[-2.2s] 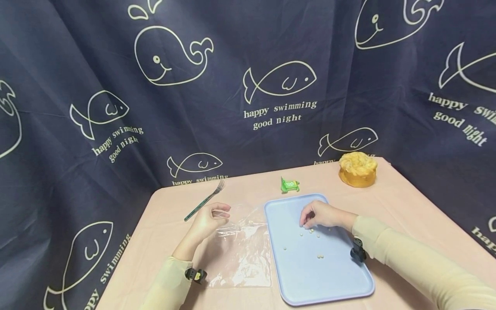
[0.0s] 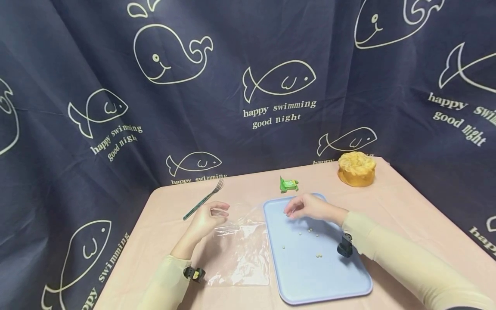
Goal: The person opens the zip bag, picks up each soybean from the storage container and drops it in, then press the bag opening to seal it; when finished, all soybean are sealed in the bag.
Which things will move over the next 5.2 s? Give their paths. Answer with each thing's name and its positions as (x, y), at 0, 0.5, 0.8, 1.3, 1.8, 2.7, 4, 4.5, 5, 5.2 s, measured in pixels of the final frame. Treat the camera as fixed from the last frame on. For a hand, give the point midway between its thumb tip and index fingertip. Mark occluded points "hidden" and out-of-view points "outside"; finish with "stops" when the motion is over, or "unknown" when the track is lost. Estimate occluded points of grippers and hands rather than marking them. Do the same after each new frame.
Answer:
small yellow soybean: (300, 233) (300, 233) (299, 233) (288, 218) (249, 204) hidden hidden hidden hidden hidden
small yellow soybean: (308, 229) (308, 229) (308, 229) (308, 229) (308, 229) (308, 229) (295, 212) (248, 205) hidden hidden
right hand: (293, 216) (303, 233) (304, 236) (293, 219) (254, 203) (292, 209) (298, 212) (253, 204) (253, 204) (268, 201)

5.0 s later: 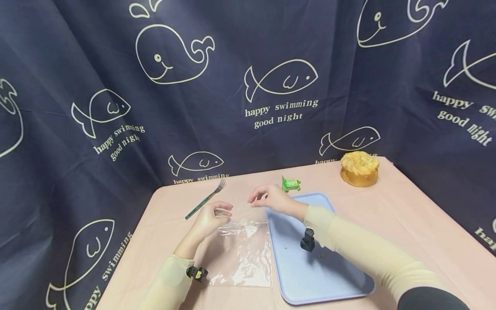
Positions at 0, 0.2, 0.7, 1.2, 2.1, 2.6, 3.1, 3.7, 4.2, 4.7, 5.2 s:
small yellow soybean: (313, 230) (313, 230) (313, 230) (311, 231) (268, 206) (243, 210) hidden hidden hidden hidden hidden
small yellow soybean: (319, 235) (319, 235) (319, 235) (319, 235) (319, 235) (319, 235) (319, 235) (319, 235) (317, 234) (301, 219) (249, 208)
right hand: (255, 204) (269, 201) (305, 220) (313, 233) (273, 206) (248, 210) (278, 201) (318, 232) (323, 238) (305, 220) (254, 208)

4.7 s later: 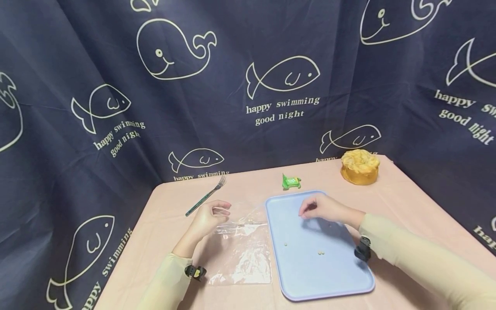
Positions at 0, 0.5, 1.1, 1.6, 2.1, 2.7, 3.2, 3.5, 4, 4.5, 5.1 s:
small yellow soybean: (301, 217) (250, 205) hidden hidden hidden hidden hidden hidden hidden hidden hidden
small yellow soybean: hidden hidden hidden (331, 225) (330, 224) (318, 214) (266, 203) (246, 207) hidden hidden hidden
right hand: (306, 217) (255, 205) (257, 202) (306, 204) (332, 224) (323, 215) (270, 203) (250, 207) (251, 205) (283, 221) (289, 247)

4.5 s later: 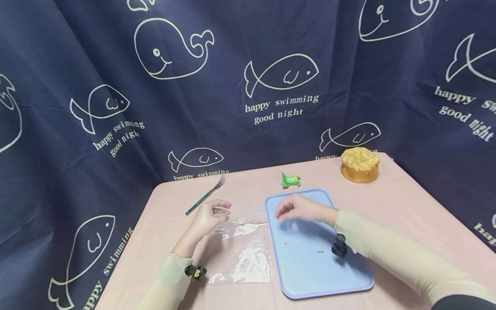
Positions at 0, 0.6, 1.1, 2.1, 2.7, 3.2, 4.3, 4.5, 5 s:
small yellow soybean: (285, 243) (284, 242) (273, 218) hidden hidden hidden hidden hidden hidden
small yellow soybean: (319, 251) (319, 251) (319, 251) (319, 251) (319, 251) (319, 251) (260, 208) (245, 206) (243, 209)
right hand: (282, 219) (289, 245) (277, 219) (261, 201) (309, 235) (321, 252) (264, 209) (251, 208) (248, 209)

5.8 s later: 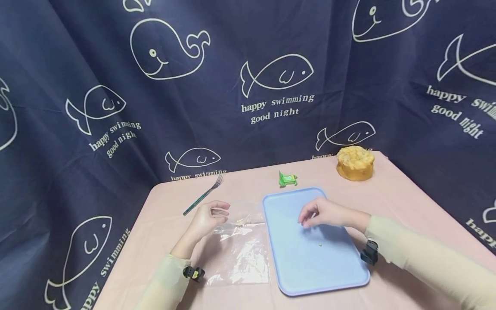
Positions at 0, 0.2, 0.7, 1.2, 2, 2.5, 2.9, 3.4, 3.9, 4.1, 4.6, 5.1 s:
clear plastic zip bag: (238, 244) (238, 244) (239, 243) (237, 244) (237, 244) (237, 244) (236, 243) (236, 242) (238, 235) (238, 233) stops
small yellow soybean: (320, 245) (320, 245) (320, 245) (313, 242) (249, 209) (238, 209) hidden hidden hidden hidden hidden hidden
left hand: (232, 214) (232, 214) (233, 213) (231, 214) (229, 214) (229, 214) (229, 213) (226, 210) (219, 200) (218, 202) (221, 191) (248, 192)
right hand: (307, 225) (317, 237) (324, 249) (318, 243) (253, 210) (242, 210) (250, 191) (253, 205) (255, 195) (255, 192) (251, 191) (250, 190)

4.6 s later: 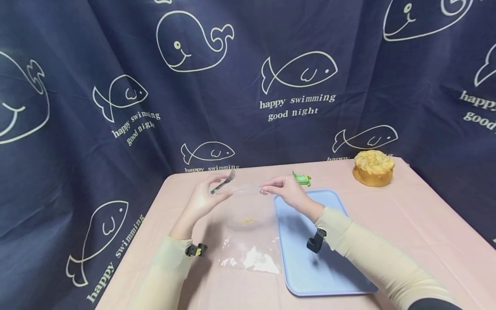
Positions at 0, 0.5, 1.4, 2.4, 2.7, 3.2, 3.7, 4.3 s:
left hand: (236, 186) (262, 189) (262, 192) (249, 194) (242, 196) (230, 198) (220, 198) (226, 189)

